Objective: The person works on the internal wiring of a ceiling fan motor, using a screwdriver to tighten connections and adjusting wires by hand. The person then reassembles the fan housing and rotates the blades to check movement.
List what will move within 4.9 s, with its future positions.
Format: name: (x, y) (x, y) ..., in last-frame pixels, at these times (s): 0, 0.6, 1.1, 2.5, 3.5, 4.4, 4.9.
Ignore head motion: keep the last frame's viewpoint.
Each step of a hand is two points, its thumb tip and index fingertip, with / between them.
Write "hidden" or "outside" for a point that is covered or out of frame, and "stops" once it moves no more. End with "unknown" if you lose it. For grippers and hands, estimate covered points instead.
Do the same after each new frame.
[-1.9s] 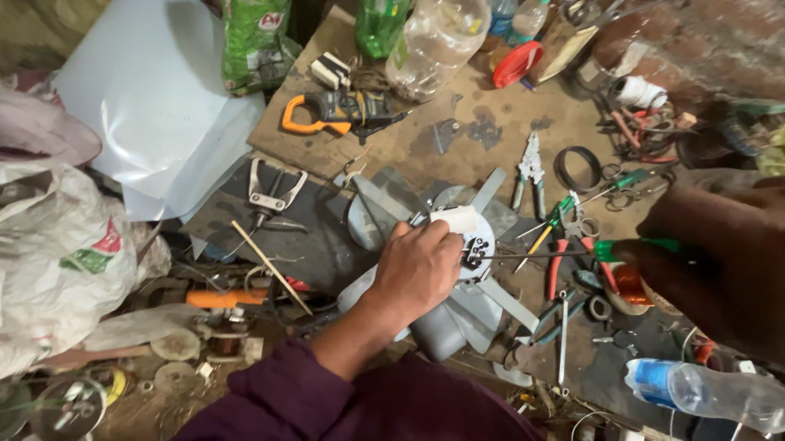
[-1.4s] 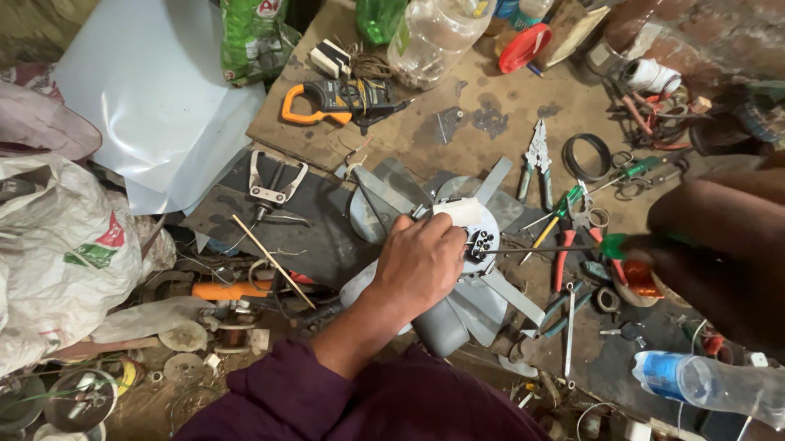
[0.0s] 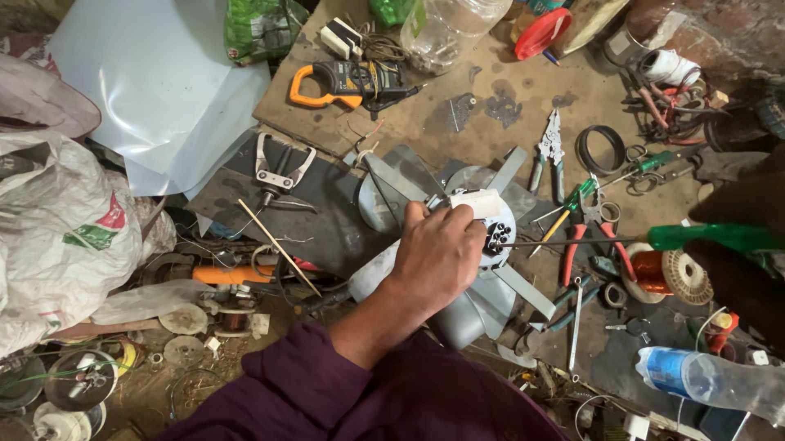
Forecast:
long green-handled screwdriver: (653, 238) (676, 235) (673, 234) (629, 226) (635, 220) (630, 201) (630, 216)
white cylindrical capacitor: (476, 203) (473, 203) (474, 202) (470, 203) (466, 198) stops
right hand: (685, 233)/(698, 212) (702, 233)/(717, 208) (691, 236)/(708, 208) (644, 253)/(684, 224) (624, 247)/(658, 193) (632, 232)/(690, 211) (647, 238)/(676, 171)

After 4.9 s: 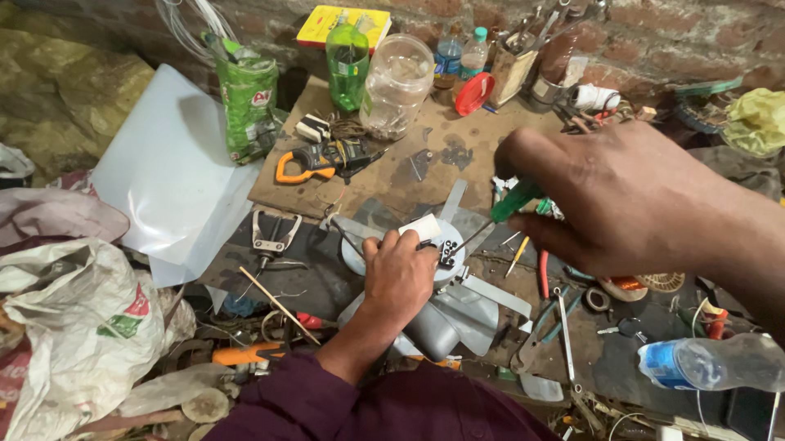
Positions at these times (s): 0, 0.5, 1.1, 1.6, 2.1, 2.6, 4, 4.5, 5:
long green-handled screwdriver: (502, 212) (511, 216) (557, 235) (556, 242) (533, 233) (588, 275) (516, 211) (605, 212) (614, 248)
right hand: (518, 226)/(522, 173) (523, 230)/(532, 197) (595, 247)/(589, 221) (584, 253)/(577, 232) (567, 252)/(551, 219) (627, 300)/(621, 278) (536, 222)/(535, 192) (627, 229)/(627, 203) (667, 254)/(661, 219)

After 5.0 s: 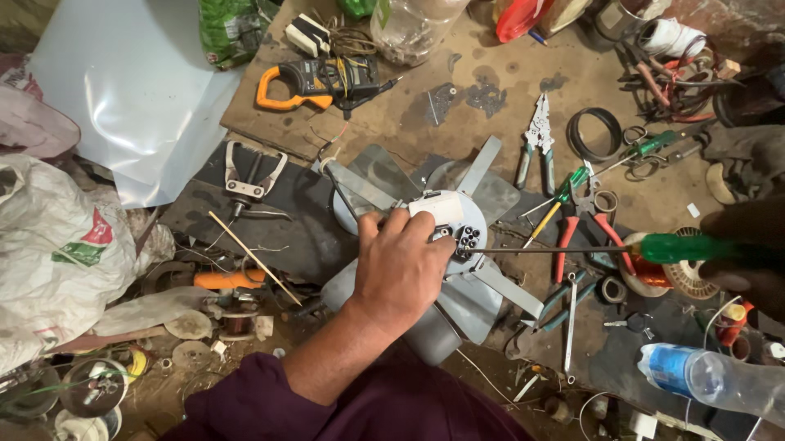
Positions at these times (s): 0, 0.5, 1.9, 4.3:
long green-handled screwdriver: (649, 249) (620, 266) (698, 236) (720, 360)
white cylindrical capacitor: (437, 208) (439, 210) (440, 208) (453, 211)
right hand: (712, 269)/(718, 227) (692, 280)/(690, 248) (700, 237)/(699, 211) (716, 248)/(720, 227)

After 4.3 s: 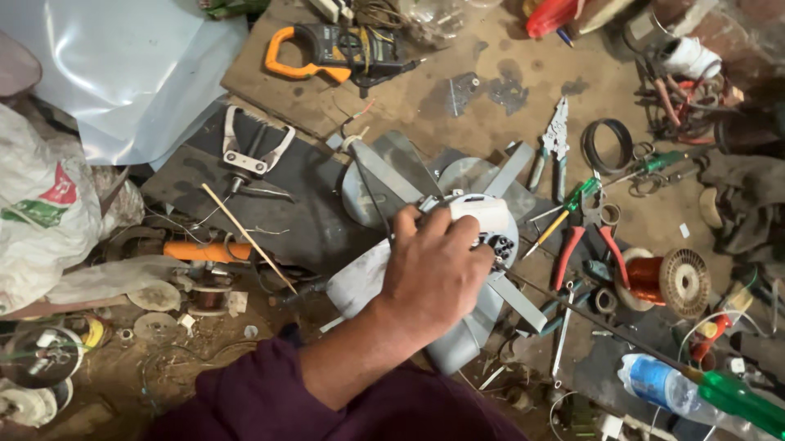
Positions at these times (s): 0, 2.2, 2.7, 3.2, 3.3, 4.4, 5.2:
long green-handled screwdriver: (706, 385) hidden (755, 325) (585, 306) (574, 297) stops
grey metal fan with motor and blades: (464, 245) (459, 206) (483, 234) (499, 261) (483, 257) (497, 257) (484, 254)
white cylindrical capacitor: (480, 214) (513, 189) (488, 211) (488, 222) (473, 213) (484, 216) (485, 219)
left hand: (479, 264)/(476, 266) (506, 215)/(526, 205) (479, 260)/(498, 228) (467, 266)/(459, 245) (464, 256)/(457, 237) (488, 262)/(487, 248) (488, 264)/(496, 250)

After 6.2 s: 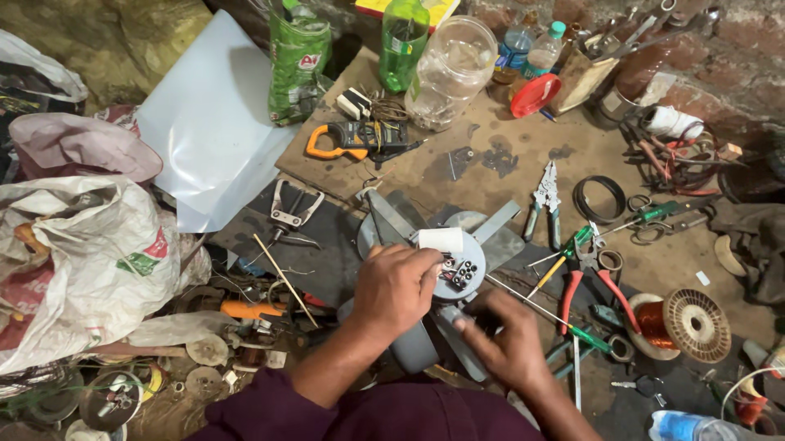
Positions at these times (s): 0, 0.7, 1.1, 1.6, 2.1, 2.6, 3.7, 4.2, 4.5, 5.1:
grey metal fan with motor and blades: (449, 272) (454, 284) (455, 286) (461, 284) (459, 287) (468, 275) (455, 275) stops
white cylindrical capacitor: (440, 240) (448, 248) (430, 233) (419, 236) (408, 238) hidden hidden (414, 274) (425, 273) (427, 275)
left hand: (437, 269)/(439, 261) (435, 251)/(433, 244) (444, 272)/(446, 268) (455, 274)/(454, 269) (454, 273)/(450, 266) (461, 258)/(458, 249) (453, 249)/(454, 235) (461, 257)/(464, 238) (472, 257)/(471, 240) (470, 258)/(475, 245)
right hand: (456, 324)/(469, 309) (465, 272)/(463, 232) (444, 234)/(441, 205) (476, 283)/(482, 268) (464, 270)/(468, 263) (480, 256)/(485, 249) (483, 279)/(491, 263) (483, 288)/(493, 265) (489, 286)/(500, 265) (485, 297)/(495, 263)

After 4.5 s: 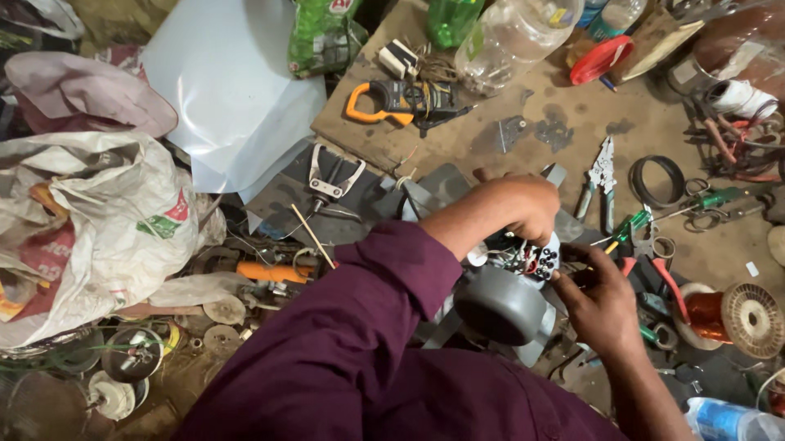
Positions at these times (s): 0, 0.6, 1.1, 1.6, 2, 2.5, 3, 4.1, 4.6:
long green-handled screwdriver: (645, 332) (645, 332) (645, 332) (645, 332) (645, 332) (645, 332) (645, 332) (634, 309) outside
grey metal fan with motor and blades: (518, 260) (518, 261) (520, 258) (521, 258) (522, 257) (521, 258) (519, 261) (504, 252) (520, 266)
white cylindrical capacitor: (477, 255) (480, 256) (480, 256) (482, 254) (480, 254) (480, 254) hidden (458, 241) (477, 254)
left hand: (534, 242)/(530, 223) (533, 243)/(534, 228) (534, 243)/(537, 229) (535, 242)/(538, 228) (537, 240)/(542, 227) (539, 241)/(545, 229) (540, 245)/(546, 234) (518, 236)/(523, 226) (538, 254)/(549, 246)
right hand: (554, 275)/(564, 252) (550, 286)/(563, 250) (542, 284)/(557, 252) (543, 284)/(559, 251) (540, 282)/(557, 250) (539, 284)/(557, 251) (540, 288)/(558, 256) (657, 333)/(663, 313) (779, 406)/(784, 372)

